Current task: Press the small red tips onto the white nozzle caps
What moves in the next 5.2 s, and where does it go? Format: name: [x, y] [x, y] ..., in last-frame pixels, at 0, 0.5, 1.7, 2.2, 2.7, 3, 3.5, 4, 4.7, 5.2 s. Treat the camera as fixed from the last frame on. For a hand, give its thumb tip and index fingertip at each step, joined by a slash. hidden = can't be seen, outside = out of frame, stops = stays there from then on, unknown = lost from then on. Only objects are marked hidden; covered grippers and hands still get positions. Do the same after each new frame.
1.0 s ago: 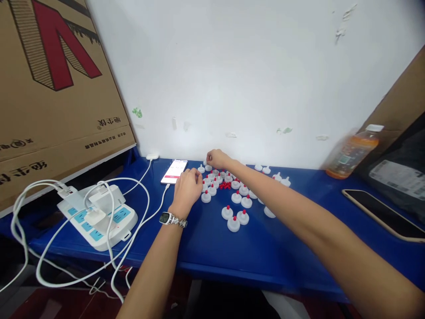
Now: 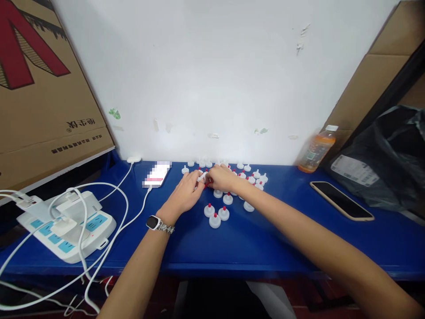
white nozzle cap: [201, 178] [207, 178] [207, 167] hidden hidden hidden hidden hidden hidden hidden
white nozzle cap: [202, 164] [202, 164] [202, 164] [202, 165] [198, 168] [201, 177] [200, 178] [206, 179] [214, 167] [215, 168]
small red tip: hidden [212, 172] [208, 162] hidden hidden hidden hidden hidden hidden hidden
small red tip: hidden hidden hidden hidden hidden hidden hidden [208, 172] [218, 163] hidden
left hand: [203, 181]/[204, 182] [208, 182]/[208, 184] [198, 179]/[198, 180] [197, 179]/[197, 182] [199, 178]/[196, 166] [203, 180]/[204, 176] [202, 180]/[203, 178] [210, 182]/[211, 181] [210, 179]/[203, 160] [206, 180]/[208, 175]
right hand: [211, 185]/[210, 186] [212, 170]/[212, 169] [209, 163]/[208, 163] [203, 161]/[203, 159] [202, 163]/[202, 164] [209, 174]/[209, 178] [208, 186]/[208, 187] [210, 173]/[209, 174] [216, 164]/[221, 165] [217, 164]/[214, 165]

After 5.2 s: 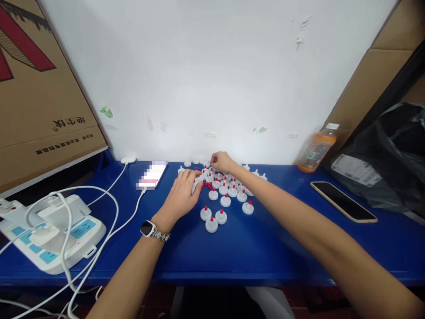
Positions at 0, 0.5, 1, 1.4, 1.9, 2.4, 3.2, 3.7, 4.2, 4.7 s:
white nozzle cap: hidden [208, 165] [198, 180] [197, 179] [197, 179] [203, 183] [206, 184] [180, 171] hidden hidden
white nozzle cap: [181, 170] [181, 170] [181, 170] [181, 170] [181, 170] [181, 170] [181, 170] [180, 171] [180, 171] [189, 178]
small red tip: hidden hidden hidden hidden [202, 180] [206, 176] [206, 178] [181, 165] hidden hidden
left hand: [202, 181]/[204, 175] [200, 182]/[202, 179] [203, 183]/[202, 175] [199, 182]/[200, 175] [199, 183]/[200, 178] [206, 186]/[206, 189] [212, 187]/[212, 183] [167, 178]/[171, 183] [174, 180]/[175, 184] [193, 179]/[193, 173]
right hand: [214, 164]/[211, 165] [207, 160]/[206, 161] [201, 172]/[201, 174] [216, 190]/[214, 190] [203, 182]/[203, 184] [207, 175]/[210, 177] [204, 175]/[210, 180] [182, 165]/[183, 166] [180, 168]/[180, 165] [194, 169]/[193, 170]

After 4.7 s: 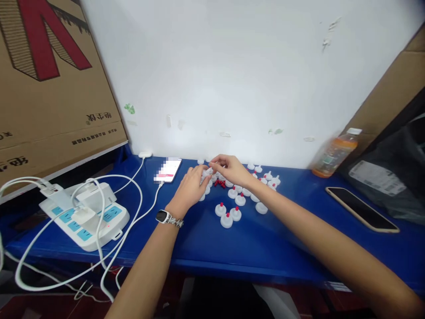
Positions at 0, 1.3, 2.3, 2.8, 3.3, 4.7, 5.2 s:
white nozzle cap: [207, 174] [213, 176] [224, 177] [212, 165] [201, 171] hidden hidden
white nozzle cap: [201, 161] [201, 161] [201, 161] hidden hidden [214, 179] [216, 177]
small red tip: hidden hidden [227, 171] [215, 160] hidden hidden hidden
left hand: [210, 176]/[210, 170] [216, 179]/[216, 175] [227, 184]/[227, 171] [209, 167]/[204, 155] [195, 170]/[196, 171] [220, 184]/[218, 177] [222, 182]/[221, 174]
right hand: [212, 165]/[210, 167] [220, 185]/[220, 182] [228, 171]/[230, 176] [215, 161]/[218, 165] [200, 166]/[201, 167] [223, 185]/[222, 183] [226, 167]/[226, 170]

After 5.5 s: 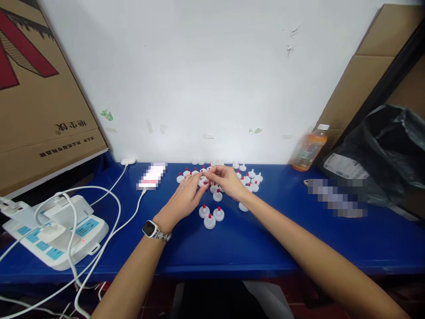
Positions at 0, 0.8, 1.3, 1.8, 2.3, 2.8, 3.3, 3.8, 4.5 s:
white nozzle cap: [203, 179] [195, 162] hidden hidden hidden hidden hidden hidden hidden
white nozzle cap: hidden hidden [200, 161] [197, 162] [195, 179] [201, 180] [205, 181] [202, 181] [203, 161]
small red tip: [205, 174] [198, 158] hidden hidden hidden hidden hidden hidden hidden
small red tip: hidden [195, 194] [195, 194] [195, 194] [198, 193] [204, 176] [205, 175] hidden hidden
left hand: [207, 186]/[207, 175] [192, 179]/[190, 172] [194, 180]/[193, 176] [197, 180]/[193, 167] [196, 181]/[195, 179] [204, 184]/[202, 181] [208, 187]/[208, 181] [207, 185]/[207, 180] [194, 179]/[194, 176]
right hand: [205, 175]/[208, 176] [199, 158]/[197, 159] [199, 158]/[200, 157] [199, 158]/[200, 160] [199, 193]/[203, 191] [205, 177]/[205, 177] [205, 172]/[210, 174] [202, 175]/[212, 178] [203, 156]/[201, 156]

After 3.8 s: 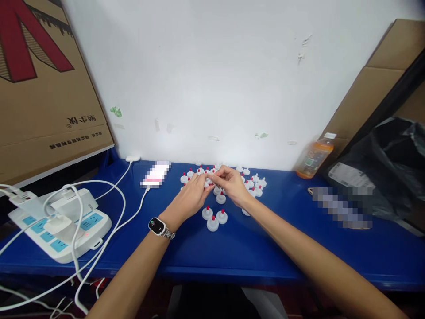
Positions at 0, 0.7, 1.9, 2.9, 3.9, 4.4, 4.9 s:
white nozzle cap: [209, 182] [208, 162] hidden hidden hidden hidden hidden
white nozzle cap: hidden hidden [200, 178] [206, 181] [212, 179] [216, 163] [211, 167]
small red tip: hidden hidden hidden hidden [216, 175] [220, 159] hidden
left hand: [213, 186]/[213, 182] [200, 180]/[199, 176] [205, 180]/[203, 171] [209, 186]/[208, 182] [215, 187]/[215, 172] [212, 181]/[203, 161] [208, 184]/[209, 182]
right hand: [209, 176]/[218, 180] [208, 157]/[206, 157] [203, 169]/[205, 174] [214, 183]/[217, 183] [214, 176]/[219, 179] [218, 158]/[222, 162] [212, 161]/[210, 162]

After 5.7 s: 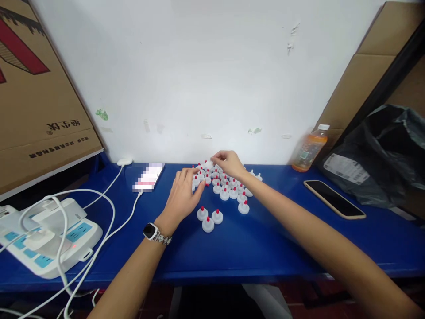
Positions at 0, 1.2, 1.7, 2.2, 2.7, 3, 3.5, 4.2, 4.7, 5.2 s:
white nozzle cap: [209, 165] [204, 182] [206, 182] [211, 163] [212, 166] hidden hidden hidden hidden hidden
white nozzle cap: hidden hidden hidden hidden hidden hidden hidden [222, 162] [220, 163] [204, 175]
small red tip: hidden [207, 173] [207, 177] [215, 158] hidden hidden hidden hidden hidden hidden
left hand: [204, 182]/[202, 172] [209, 189]/[208, 185] [209, 188]/[209, 172] [207, 184]/[202, 166] [206, 186]/[206, 178] [206, 186]/[206, 178] [208, 185]/[210, 184] [220, 185]/[219, 179] [208, 173]/[207, 171] [209, 179]/[208, 170]
right hand: [211, 158]/[211, 162] [205, 173]/[207, 175] [206, 177]/[215, 181] [216, 159]/[218, 158] [212, 160]/[210, 160] [205, 160]/[205, 161] [205, 158]/[205, 158] [221, 159]/[221, 158] [220, 160]/[220, 159] [207, 168]/[208, 172]

